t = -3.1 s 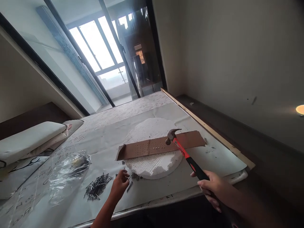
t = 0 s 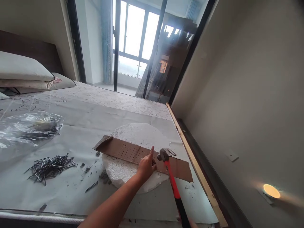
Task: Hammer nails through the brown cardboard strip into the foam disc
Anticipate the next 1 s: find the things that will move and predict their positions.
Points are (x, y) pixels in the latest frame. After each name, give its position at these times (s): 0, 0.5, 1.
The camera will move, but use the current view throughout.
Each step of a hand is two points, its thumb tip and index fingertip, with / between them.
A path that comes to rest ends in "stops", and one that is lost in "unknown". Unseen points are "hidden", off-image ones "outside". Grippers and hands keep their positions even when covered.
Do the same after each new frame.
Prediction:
left hand: (152, 164)/(153, 146) (145, 155)/(146, 142) unknown

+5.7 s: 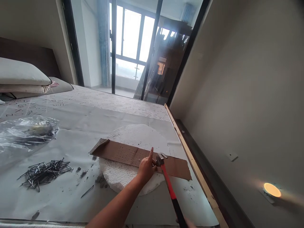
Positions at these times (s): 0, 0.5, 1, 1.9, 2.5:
red and black claw hammer: hidden hidden (173, 193) (179, 192) (181, 185)
thin steel nail: (87, 191) (87, 191) (87, 191) (114, 191) (159, 158)
left hand: (153, 165)/(153, 147) (144, 156)/(144, 145) (92, 156)/(91, 152) (113, 188)/(111, 185) (159, 158)/(158, 160)

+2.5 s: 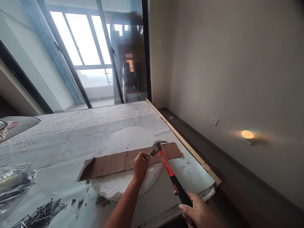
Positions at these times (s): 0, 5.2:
red and black claw hammer: (171, 174) (159, 183)
left hand: (148, 157)/(147, 159) (128, 181)/(131, 182)

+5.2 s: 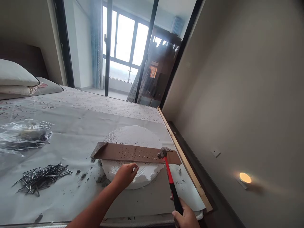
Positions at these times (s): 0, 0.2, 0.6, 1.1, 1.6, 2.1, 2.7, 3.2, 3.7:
red and black claw hammer: (171, 179) (158, 189) (126, 214) (127, 205) (135, 195) stops
left hand: (138, 169)/(139, 172) (137, 169)/(136, 174) (99, 156)/(102, 155) (116, 165)/(117, 163) (126, 170)/(126, 165) (146, 190)/(144, 187) (144, 179)/(148, 172) (140, 175)/(142, 164) (137, 174)/(140, 164)

